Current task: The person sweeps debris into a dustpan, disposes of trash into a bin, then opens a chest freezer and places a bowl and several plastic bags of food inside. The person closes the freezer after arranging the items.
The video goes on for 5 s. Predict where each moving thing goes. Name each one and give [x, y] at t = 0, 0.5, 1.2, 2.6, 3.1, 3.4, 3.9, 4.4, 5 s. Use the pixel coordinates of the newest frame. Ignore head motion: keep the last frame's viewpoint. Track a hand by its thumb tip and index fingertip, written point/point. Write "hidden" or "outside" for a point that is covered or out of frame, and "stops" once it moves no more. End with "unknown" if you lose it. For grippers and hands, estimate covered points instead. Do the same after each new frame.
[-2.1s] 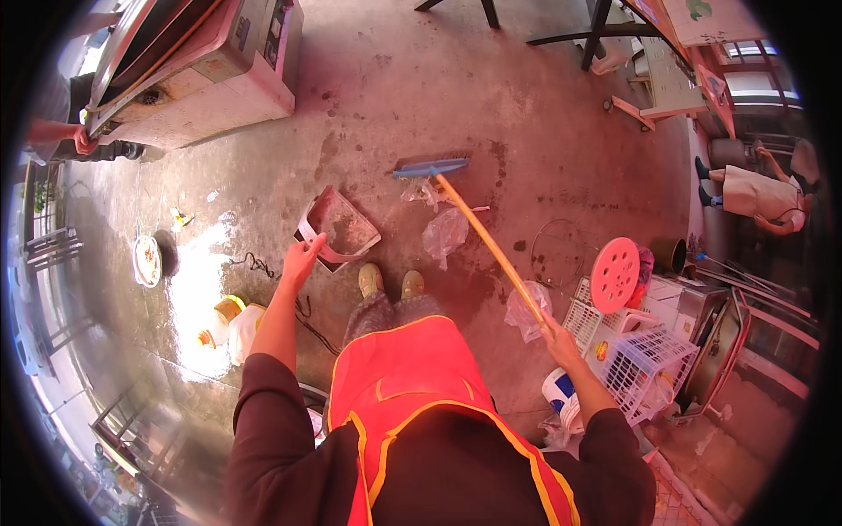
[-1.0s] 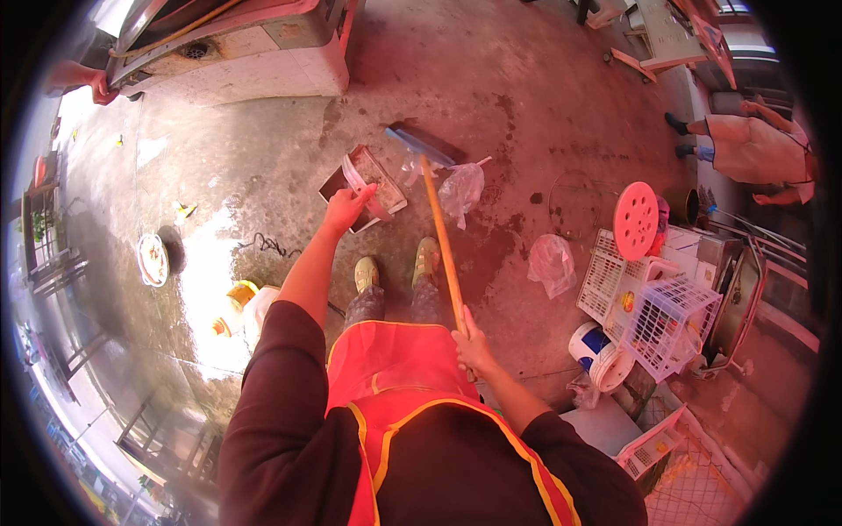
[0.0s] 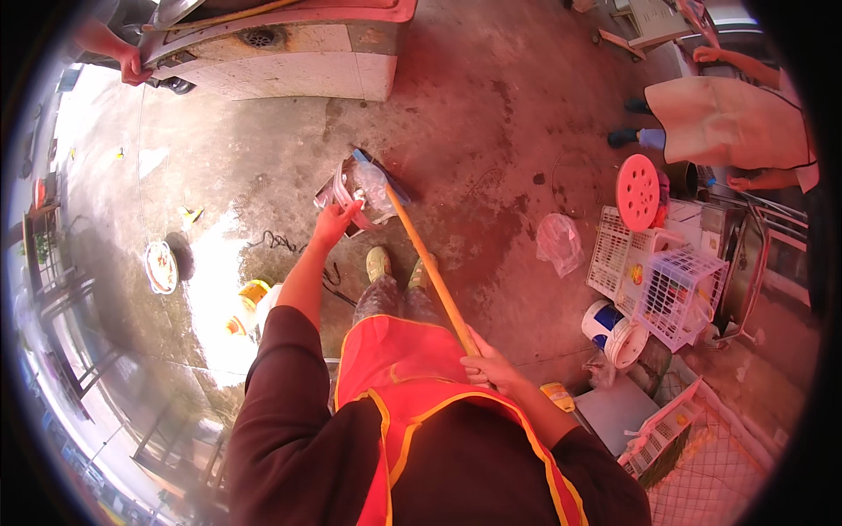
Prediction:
blue broom with wooden handle: [424, 254] [418, 238] [377, 246] [147, 175] [137, 192] [112, 156] [98, 110] [102, 127] [89, 128]
long-handled gray dustpan: [350, 197] [341, 211] [312, 249] [169, 245] [164, 246] [144, 232] [100, 194] [93, 180] [94, 181]
small crumpled clear plastic bag: [372, 191] [329, 213] [310, 239] [206, 248] [210, 259] [191, 237] [141, 203] [130, 186] [134, 186]
pale yellow wrapper: [192, 214] [192, 214] [192, 214] [192, 214] [209, 235] [222, 213] [167, 186] [152, 172] [153, 175]
small yellow wrapper: [120, 154] [120, 154] [120, 154] [120, 154] [120, 154] [120, 154] [120, 154] [115, 165] [136, 175]
left hand: [355, 204]/[350, 217] [333, 224]/[333, 237] [315, 247]/[323, 259] [164, 258]/[175, 255] [161, 269]/[172, 267] [145, 254]/[153, 252] [100, 214]/[106, 211] [92, 187]/[98, 185] [93, 185]/[100, 183]
right hand: [464, 365]/[466, 329] [446, 334]/[456, 297] [432, 327]/[433, 287] [179, 162]/[166, 160] [144, 121]/[146, 133] [124, 88]/[122, 101] [112, 87]/[110, 87] [111, 99]/[109, 103] [93, 91]/[93, 96]

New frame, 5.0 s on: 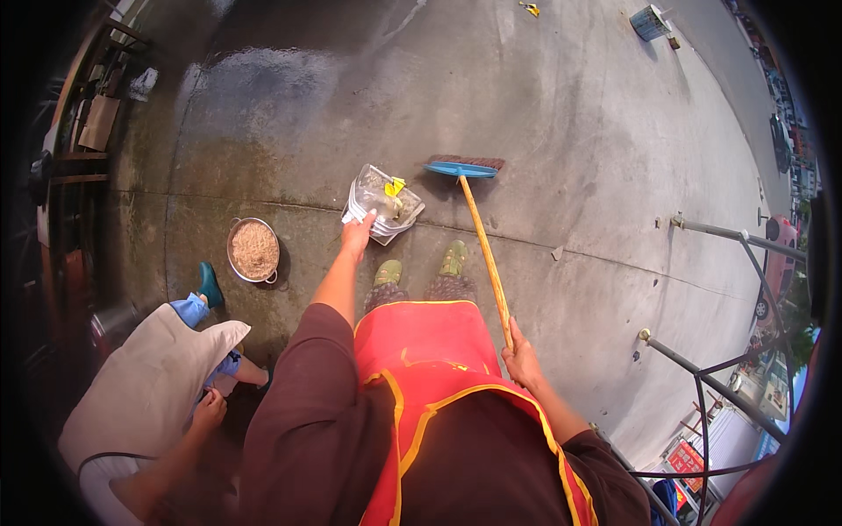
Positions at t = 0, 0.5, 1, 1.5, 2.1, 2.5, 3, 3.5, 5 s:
blue broom with wooden handle: [484, 246] [469, 245] [542, 153] [563, 78] [523, 75] [481, 113] [513, 130] [529, 137] [602, 13]
long-handled gray dustpan: [384, 205] [385, 204] [419, 130] [436, 92] [449, 165] [456, 195] [454, 207] [455, 215] [498, 69]
small crumpled clear plastic bag: [374, 200] [379, 217] [418, 159] [444, 119] [475, 188] [480, 213] [487, 218] [484, 225] [498, 77]
pale yellow wrapper: [393, 192] [398, 177] [404, 161] [419, 132] [424, 187] [426, 200] [439, 201] hidden [460, 121]
small yellow wrapper: [397, 183] [383, 198] [404, 143] [418, 114] [412, 171] [413, 187] hidden hidden [457, 103]
left hand: [373, 213]/[370, 226] [368, 218]/[367, 229] [387, 140]/[387, 155] [409, 104]/[415, 118] [431, 186]/[447, 197] [431, 216]/[445, 224] [453, 225]/[464, 226] [469, 234]/[475, 242] [489, 87]/[492, 102]
right hand: [507, 351]/[514, 320] [552, 315]/[543, 284] [631, 248]/[617, 218] [637, 142]/[622, 121] [612, 98]/[589, 84] [574, 114]/[544, 104] [624, 92]/[597, 90] [613, 47]/[590, 58] [612, 33]/[613, 35]

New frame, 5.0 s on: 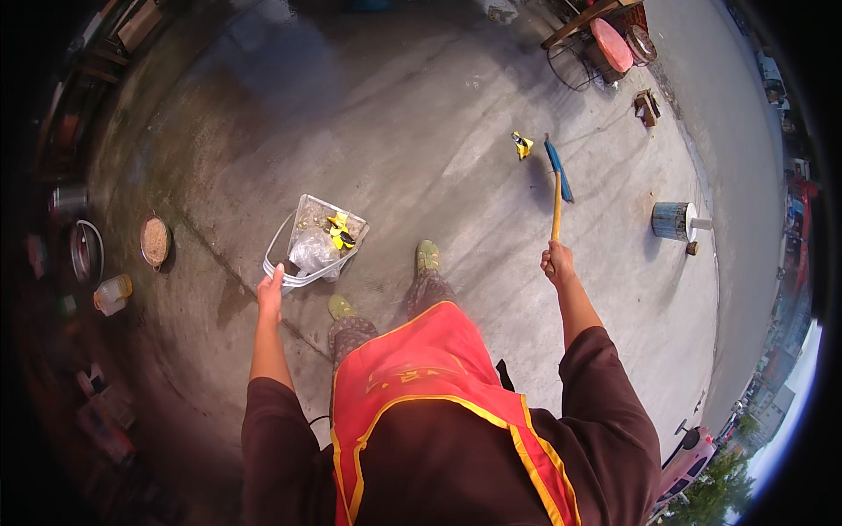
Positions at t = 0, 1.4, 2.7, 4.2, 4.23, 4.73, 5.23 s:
blue broom with wooden handle: [558, 208] [457, 249] [421, 221] [158, 338] [151, 338] [120, 353] [101, 347]
long-handled gray dustpan: [322, 239] [341, 234] [305, 317] [220, 425] [214, 423] [157, 418] [127, 408]
small crumpled clear plastic bag: [313, 250] [338, 230] [308, 316] [218, 425] [212, 423] [156, 418] [126, 407]
tangled black cord: hidden hidden hidden [154, 284] [154, 284] [154, 284] [99, 337]
yellow and black wrapper: [522, 145] [354, 234] hidden hidden hidden hidden hidden
left hand: [279, 265]/[285, 276] [300, 248]/[307, 261] [278, 330]/[292, 333] [235, 467]/[240, 462] [231, 466]/[236, 461] [174, 458]/[180, 453] [138, 444]/[142, 440]
right hand: [549, 242]/[548, 245] [526, 354]/[525, 343] [458, 238]/[460, 235] [179, 326]/[177, 318] [174, 328]/[172, 321] [127, 343]/[127, 343] [104, 336]/[104, 331]

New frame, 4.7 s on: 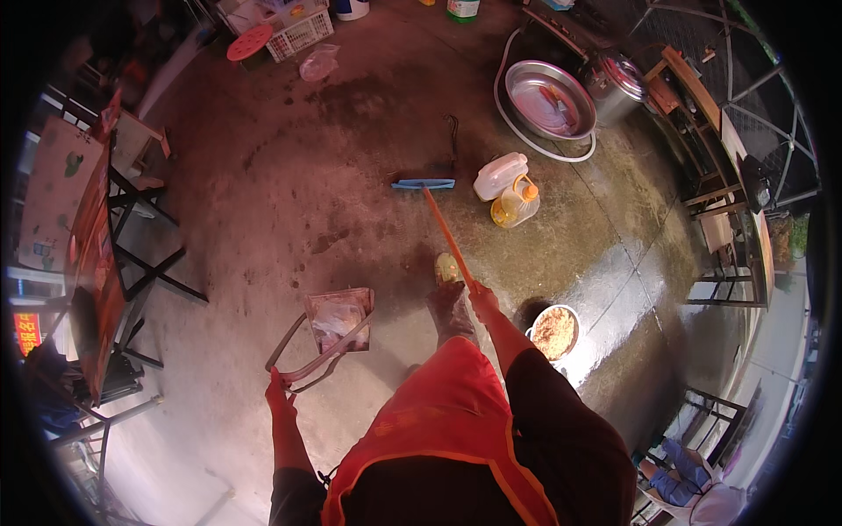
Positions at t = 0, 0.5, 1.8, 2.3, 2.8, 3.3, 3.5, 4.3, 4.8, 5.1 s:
blue broom with wooden handle: [447, 233] [446, 152] [441, 19] [425, 24] [469, 32] [421, 39] [417, 35] [409, 55] [407, 38] [369, 34]
long-handled gray dustpan: [337, 325] [338, 199] [355, 62] [370, 40] [378, 54] [375, 56] [378, 58] [360, 78] [359, 86] [352, 83]
small crumpled clear plastic bag: [335, 320] [339, 193] [354, 61] [371, 39] [381, 54] [376, 57] [367, 65] [361, 77] [367, 79] [355, 72]
tangled black cord: [453, 138] [440, 93] [411, 47] [411, 47] [411, 47] hidden hidden hidden [353, 124] [349, 122]
left hand: [271, 369]/[283, 378] [265, 230]/[274, 247] [318, 69]/[325, 77] [343, 47]/[352, 53] [367, 58]/[373, 68] [380, 55]/[383, 66] [377, 62]/[380, 73] [361, 78]/[369, 88] [352, 91]/[363, 101] [344, 87]/[356, 95]
right hand: [471, 293]/[468, 286] [482, 199]/[484, 192] [468, 21]/[469, 21] [454, 23]/[450, 19] [499, 25]/[497, 26] [449, 8]/[446, 18] outside/[460, 1] [454, 20]/[437, 23] outside/[451, 0] outside/[405, 0]

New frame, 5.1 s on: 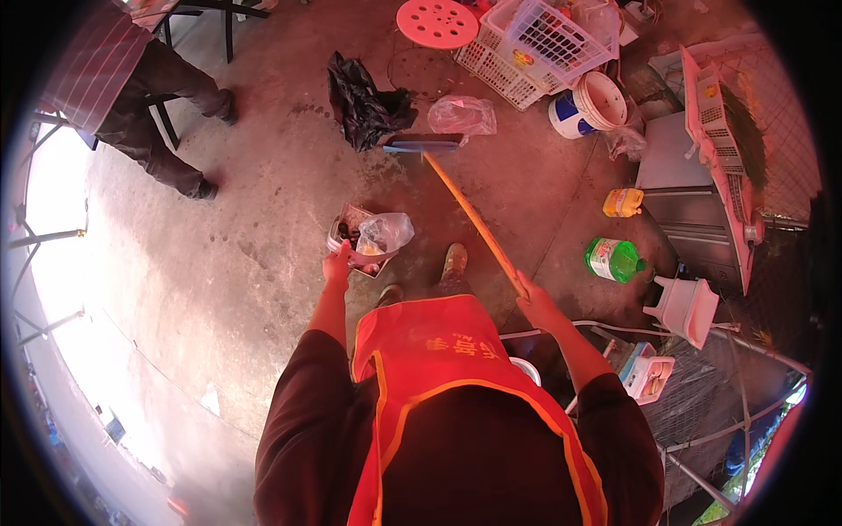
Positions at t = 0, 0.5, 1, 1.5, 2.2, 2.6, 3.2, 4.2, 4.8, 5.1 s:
blue broom with wooden handle: [470, 212] [534, 188] [541, 162] [544, 160] [520, 172] [559, 203] [567, 104] stops
long-handled gray dustpan: [363, 242] [372, 216] [403, 187] [434, 178] [427, 178] [422, 172] [445, 167] [489, 124] [461, 121] [450, 131]
small crumpled clear plastic bag: [385, 233] [394, 198] [420, 171] [452, 163] [448, 167] [442, 165] [458, 158] [488, 103] [450, 102] [432, 107]
black plastic trash bag: [366, 103] [366, 103] [366, 103] [366, 103] [366, 103] [366, 103] [366, 103] [366, 103] [397, 112] [399, 112]
tangled black cord: [347, 233] [347, 223] [371, 199] [403, 191] [403, 189] [397, 187] hidden [466, 170] [447, 185] hidden
left hand: [346, 240]/[350, 254] [344, 225]/[349, 239] [367, 203]/[371, 219] [413, 195]/[414, 213] [414, 202]/[406, 217] [414, 191]/[414, 209] [433, 189]/[430, 200] [446, 117]/[441, 131] [382, 136]/[375, 133] [380, 148]/[382, 142]
right hand: [519, 299]/[520, 269] [571, 253]/[570, 231] [593, 224]/[585, 209] [605, 213]/[592, 202] [565, 245]/[562, 227] [583, 258]/[578, 251] [618, 93]/[607, 92] [538, 157]/[546, 152] [566, 129]/[571, 136] [573, 112]/[578, 118]

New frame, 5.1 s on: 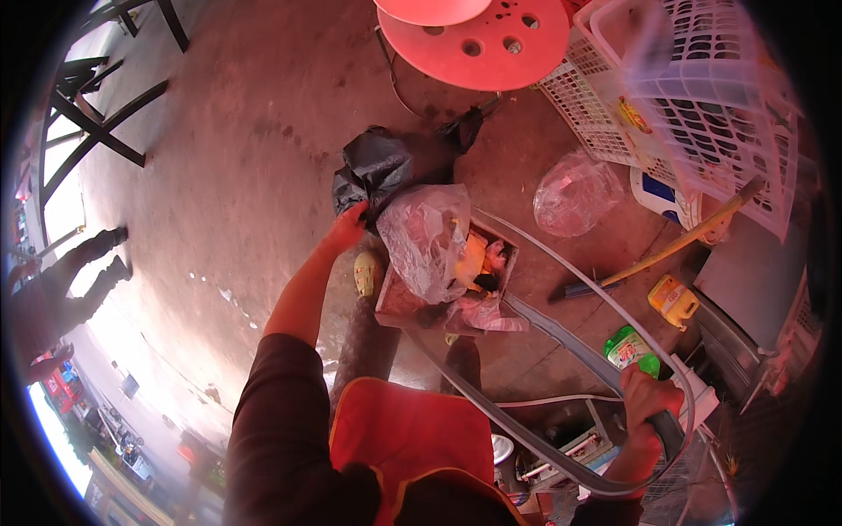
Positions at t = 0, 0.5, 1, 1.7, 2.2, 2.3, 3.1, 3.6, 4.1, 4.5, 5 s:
long-handled gray dustpan: [454, 283] [446, 238] [357, 257] [395, 309] [557, 392] [561, 390] [559, 331] [559, 331] [559, 331] [559, 331] hidden
small crumpled clear plastic bag: [426, 239] [404, 230] [283, 272] hidden hidden hidden hidden hidden hidden hidden hidden
large clear plastic bag: [576, 193] [576, 193] [576, 193] [576, 193] [576, 193] [576, 193] [576, 193] [576, 193] [591, 273] [530, 304] [162, 145]
black plastic trash bag: [395, 164] [410, 192] [351, 211] [380, 223] [387, 209] [387, 208] [388, 198] stops
left hand: [362, 223]/[368, 208] [370, 253]/[362, 245] [360, 212]/[371, 217] [324, 224]/[333, 231] [320, 195]/[331, 199] [326, 196]/[334, 201] [344, 217]/[342, 193] [326, 281]/[308, 255] [506, 321]/[517, 280] [421, 285]/[428, 274] [91, 139]/[95, 140]
right hand: [657, 388]/[657, 394] [552, 283]/[564, 277] [293, 215]/[334, 236] [450, 429]/[495, 434] [621, 436]/[622, 453] [617, 429]/[614, 442] [514, 375]/[511, 371] [520, 214]/[535, 207] [661, 313]/[662, 293] [634, 421]/[681, 312] [169, 57]/[213, 45]

